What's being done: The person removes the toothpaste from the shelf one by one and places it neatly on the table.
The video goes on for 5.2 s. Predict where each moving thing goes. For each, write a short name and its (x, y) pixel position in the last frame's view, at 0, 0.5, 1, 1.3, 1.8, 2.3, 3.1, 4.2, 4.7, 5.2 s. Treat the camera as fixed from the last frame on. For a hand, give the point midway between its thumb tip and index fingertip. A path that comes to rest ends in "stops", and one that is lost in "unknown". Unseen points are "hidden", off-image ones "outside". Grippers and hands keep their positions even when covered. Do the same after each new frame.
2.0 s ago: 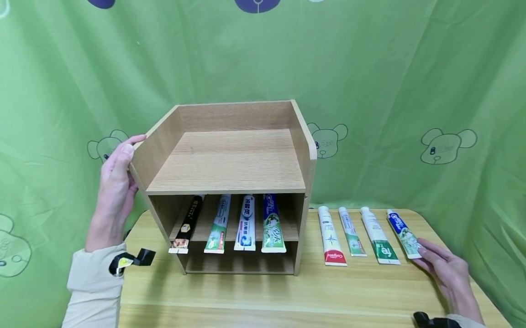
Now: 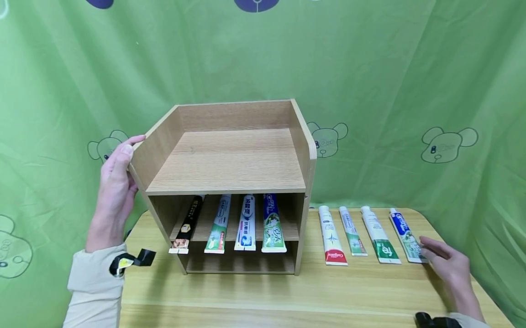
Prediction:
right hand: (428, 240) (424, 229) (407, 217) (398, 215) (379, 219) (359, 224) (324, 240) (292, 239) (288, 234) (287, 233)

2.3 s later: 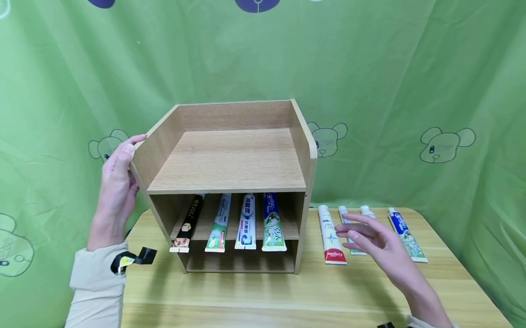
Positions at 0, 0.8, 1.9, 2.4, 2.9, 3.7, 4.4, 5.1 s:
blue and green Crest toothpaste tube: (273, 220) (273, 220) (273, 220) (272, 220) (272, 220) (271, 227) (271, 235) (273, 249)
right hand: (358, 223) (324, 239) (292, 238) (288, 234) (288, 232) (287, 242) (284, 250) (286, 260)

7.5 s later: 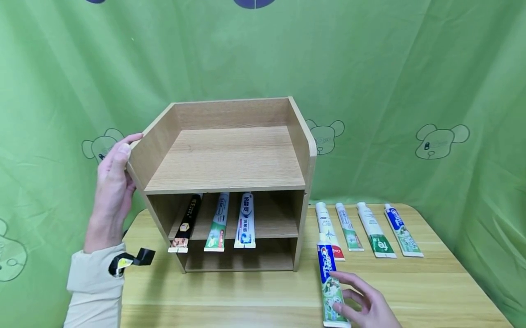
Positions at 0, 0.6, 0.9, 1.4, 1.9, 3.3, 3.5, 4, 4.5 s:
blue and green Crest toothpaste tube: (330, 282) (337, 287) (340, 292) (343, 295) (343, 297) (346, 296) stops
right hand: (341, 285) (348, 290) (350, 294) (352, 296) (352, 297) (358, 299) (357, 293) (345, 281) (328, 276)

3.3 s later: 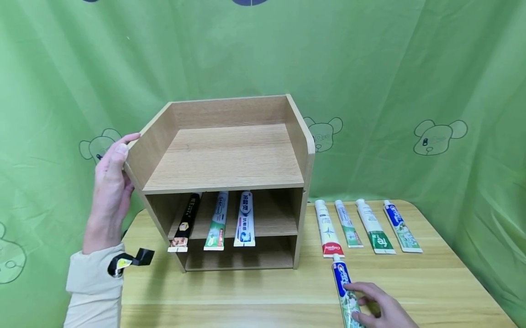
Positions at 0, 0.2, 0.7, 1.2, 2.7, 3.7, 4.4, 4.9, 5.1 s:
right hand: (358, 296) (357, 289) (345, 278) (328, 273) (292, 251) (267, 238) (259, 234) stops

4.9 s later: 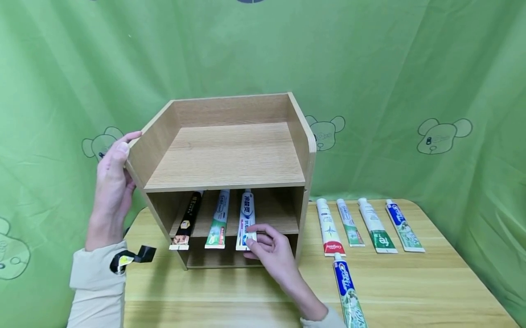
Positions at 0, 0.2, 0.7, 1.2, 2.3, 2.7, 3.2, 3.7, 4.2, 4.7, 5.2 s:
white toothpaste tube with blue Chinese lettering: (247, 219) (246, 221) (246, 224) (244, 230) (245, 238) (248, 240) (258, 245) (273, 248) (289, 243) (301, 237) (316, 240)
right hand: (260, 235) (261, 236) (261, 241) (260, 245) (261, 251) (264, 253) (274, 258) (290, 261) (307, 256) (318, 253) (333, 254)

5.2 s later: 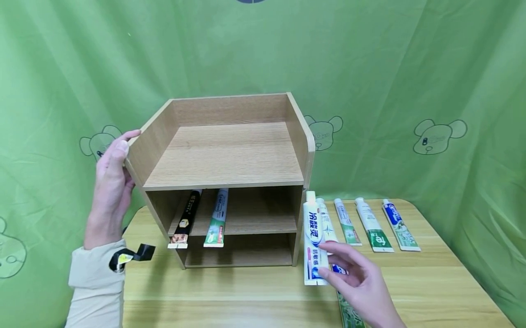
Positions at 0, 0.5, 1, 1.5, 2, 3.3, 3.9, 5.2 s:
white toothpaste tube with blue Chinese lettering: (314, 239) (337, 241) (352, 246) (361, 255) (365, 266) (371, 289) stops
right hand: (331, 253) (354, 255) (369, 259) (378, 263) (381, 272) (386, 294) stops

